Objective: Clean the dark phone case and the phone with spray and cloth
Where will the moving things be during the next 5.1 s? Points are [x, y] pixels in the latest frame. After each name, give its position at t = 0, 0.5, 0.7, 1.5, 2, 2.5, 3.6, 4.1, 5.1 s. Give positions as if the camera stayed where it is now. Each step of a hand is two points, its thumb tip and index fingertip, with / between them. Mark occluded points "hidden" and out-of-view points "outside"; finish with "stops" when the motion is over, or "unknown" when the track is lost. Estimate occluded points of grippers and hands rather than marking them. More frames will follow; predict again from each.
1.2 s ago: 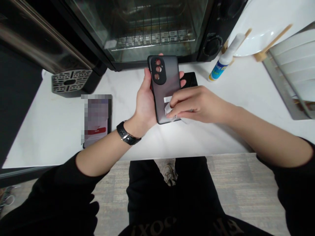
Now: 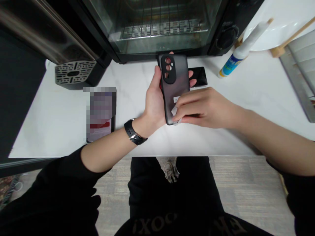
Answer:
dark translucent phone case: [175, 88] [183, 100] [184, 104] [171, 88] [187, 106] [182, 93] [184, 104] [166, 84] [170, 83]
light gray cleaning cloth: [176, 115] [198, 91] [198, 95] [195, 93] [204, 90] [187, 117] [194, 98] [192, 91] [202, 89]
left hand: [157, 65]/[185, 62] [173, 71]/[187, 65] [180, 74]/[195, 73] [152, 64]/[171, 55] [179, 76]/[193, 76] [169, 68]/[192, 61] [176, 72]/[193, 65] [149, 60]/[173, 52] [153, 57]/[175, 50]
right hand: [178, 119]/[177, 120] [191, 74]/[198, 76] [192, 76]/[193, 79] [184, 96]/[179, 96] [196, 68]/[193, 65] [174, 120]/[170, 122] [180, 100]/[175, 103] [184, 93]/[181, 99] [185, 90]/[184, 95]

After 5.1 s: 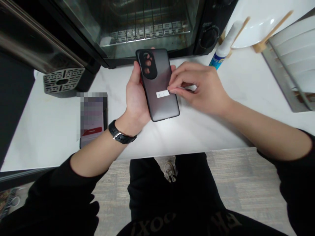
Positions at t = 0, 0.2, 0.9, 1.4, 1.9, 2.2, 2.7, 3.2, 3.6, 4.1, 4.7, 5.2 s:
dark translucent phone case: [158, 85] [174, 100] [169, 91] [164, 89] [174, 107] [168, 92] [172, 101] [168, 92] [171, 99] [169, 94] [175, 98] [153, 80]
light gray cleaning cloth: [187, 88] [190, 86] [176, 109] [185, 87] [187, 96] [165, 125] [190, 95] [157, 122] [187, 97] [167, 119] [189, 99] [158, 110]
left hand: [138, 62]/[160, 53] [161, 73]/[177, 69] [152, 72]/[168, 61] [149, 62]/[165, 52] [166, 78]/[180, 79] [154, 66]/[171, 59] [159, 74]/[176, 72] [152, 66]/[172, 60] [155, 72]/[171, 66] [152, 70]/[171, 63] [158, 72]/[176, 64] [131, 62]/[159, 54]
right hand: [171, 91]/[171, 96] [179, 70]/[178, 76] [165, 113]/[164, 116] [171, 86]/[174, 82] [169, 90]/[169, 91] [161, 128]/[160, 129] [176, 80]/[174, 81] [164, 131]/[163, 135] [173, 82]/[172, 85] [161, 122]/[159, 123] [174, 75]/[174, 80] [163, 121]/[160, 121]

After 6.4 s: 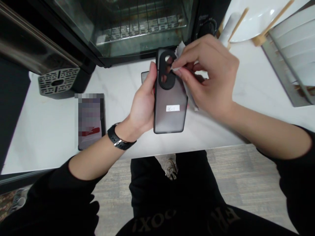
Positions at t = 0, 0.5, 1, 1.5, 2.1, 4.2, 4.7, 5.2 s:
dark translucent phone case: [171, 93] [159, 80] [156, 82] [158, 85] [161, 89] [140, 72] [170, 100] [150, 81]
light gray cleaning cloth: [183, 66] [154, 106] [164, 72] [162, 79] [158, 79] [154, 91] [171, 96] [162, 87]
left hand: [152, 64]/[178, 58] [138, 59]/[164, 48] [137, 58]/[156, 48] unknown
right hand: [180, 68]/[172, 74] [158, 115]/[155, 117] [173, 79]/[161, 86] [167, 93]/[159, 99] [170, 87]/[162, 92] [154, 134]/[132, 98] [159, 116]/[152, 66] [153, 147]/[131, 100]

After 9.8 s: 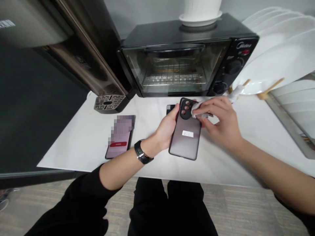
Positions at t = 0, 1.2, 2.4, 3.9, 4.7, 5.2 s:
dark translucent phone case: [187, 129] [202, 141] stops
gray smartphone: [172, 108] [192, 110] [190, 127] [183, 120] stops
light gray cleaning cloth: [198, 111] [220, 97] [201, 107] [181, 133] [189, 109] [182, 133]
left hand: [179, 103]/[195, 103] [194, 119]/[192, 101] [186, 113]/[201, 118] [173, 106]/[194, 110] [175, 108]/[192, 108] [174, 109]/[191, 109]
right hand: [198, 116]/[193, 115] [218, 103]/[215, 99] [199, 107]/[193, 104] [190, 140]/[181, 141] [194, 120]/[184, 114] [190, 145]/[181, 144]

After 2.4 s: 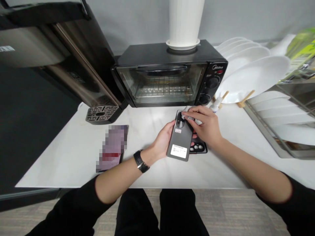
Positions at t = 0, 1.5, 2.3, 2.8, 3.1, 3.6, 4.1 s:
gray smartphone: [181, 136] [174, 129] [175, 130] [176, 131] [176, 130] [173, 125] [177, 129]
light gray cleaning cloth: [190, 117] [172, 142] [179, 119] [173, 142] [178, 115] [173, 132] [169, 132]
left hand: [177, 122]/[190, 126] [164, 116]/[184, 119] [166, 118]/[182, 118] [166, 119]/[180, 118] [167, 118]/[182, 115] [162, 114]/[180, 111] [166, 117]/[183, 116]
right hand: [187, 117]/[182, 114] [181, 147]/[172, 150] [183, 129]/[174, 123] [181, 153]/[172, 152] [184, 128]/[175, 115] [183, 141]/[172, 139] [177, 153]/[163, 143]

